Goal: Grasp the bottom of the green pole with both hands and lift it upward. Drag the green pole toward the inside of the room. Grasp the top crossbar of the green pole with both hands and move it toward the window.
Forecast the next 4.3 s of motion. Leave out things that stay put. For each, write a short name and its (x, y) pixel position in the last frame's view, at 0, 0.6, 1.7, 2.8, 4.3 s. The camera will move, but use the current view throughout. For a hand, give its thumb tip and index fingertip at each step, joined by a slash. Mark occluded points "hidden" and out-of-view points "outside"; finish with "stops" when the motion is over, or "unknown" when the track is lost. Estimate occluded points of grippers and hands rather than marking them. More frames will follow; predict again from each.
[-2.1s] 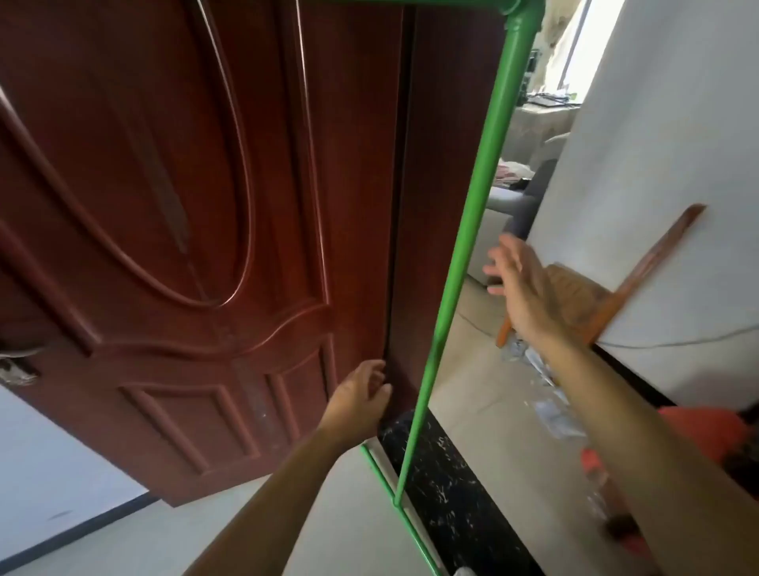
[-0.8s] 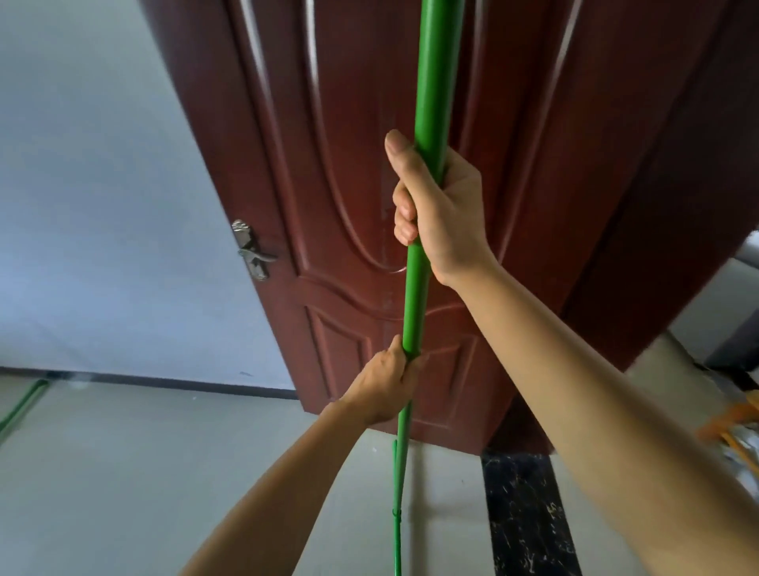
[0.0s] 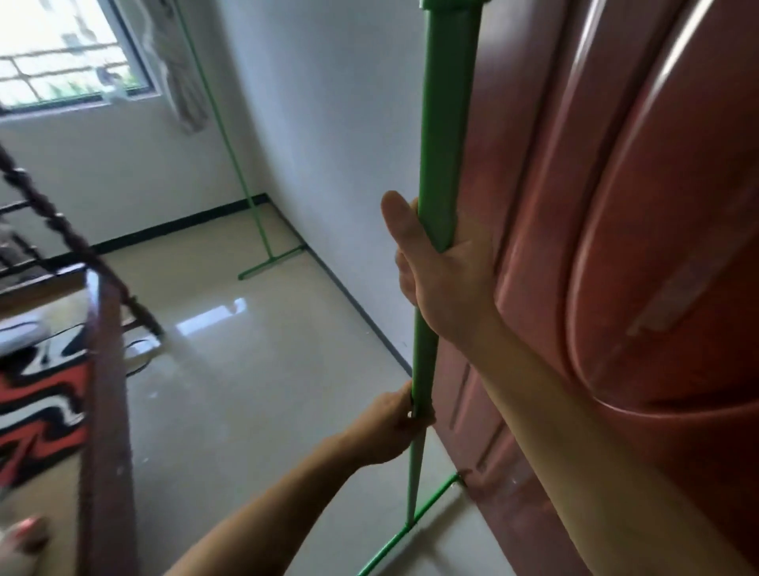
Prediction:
green pipe clothes rack: (423, 360) (372, 317) (379, 462) (373, 343) (324, 230)
left hand: (429, 413)/(428, 403) (391, 376)/(390, 367) (400, 496)/(398, 482) (389, 405)/(386, 389) outside
right hand: (380, 204)/(415, 254) (314, 160)/(349, 203) (296, 325)/(350, 379) (315, 209)/(332, 237) (322, 129)/(340, 174)

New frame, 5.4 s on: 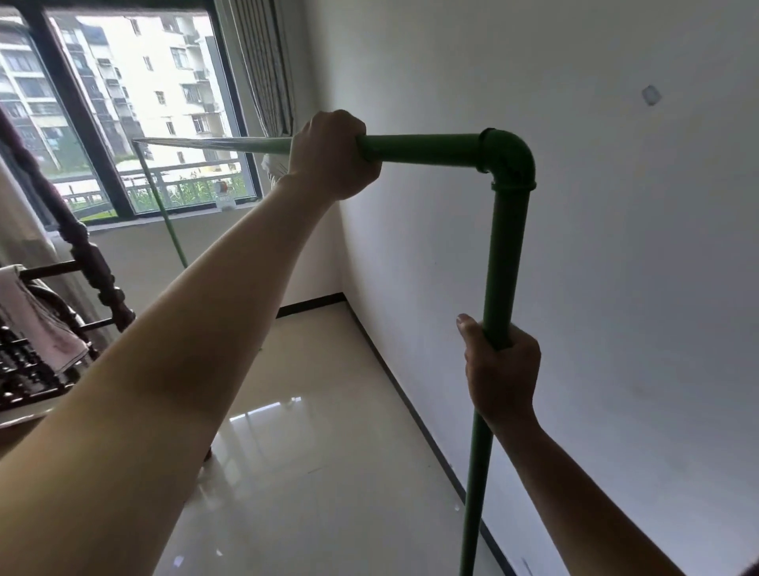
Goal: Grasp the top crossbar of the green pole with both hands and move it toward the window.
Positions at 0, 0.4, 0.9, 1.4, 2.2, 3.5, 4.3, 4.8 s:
green pipe clothes rack: (479, 463) (418, 366) (404, 296) (350, 246) (316, 207) (273, 184) (270, 181) (280, 179)
left hand: (363, 147)/(359, 159) (327, 136)/(324, 144) (309, 133)/(303, 142) (260, 125)/(256, 131) (251, 124)/(243, 123) (221, 133)/(215, 129) (223, 133)/(216, 129) (230, 133)/(222, 129)
right hand: (461, 314)/(477, 359) (409, 261)/(423, 292) (373, 229)/(384, 242) (328, 193)/(338, 208) (295, 172)/(302, 178) (257, 165)/(263, 167) (256, 162)/(262, 168) (268, 159)/(272, 165)

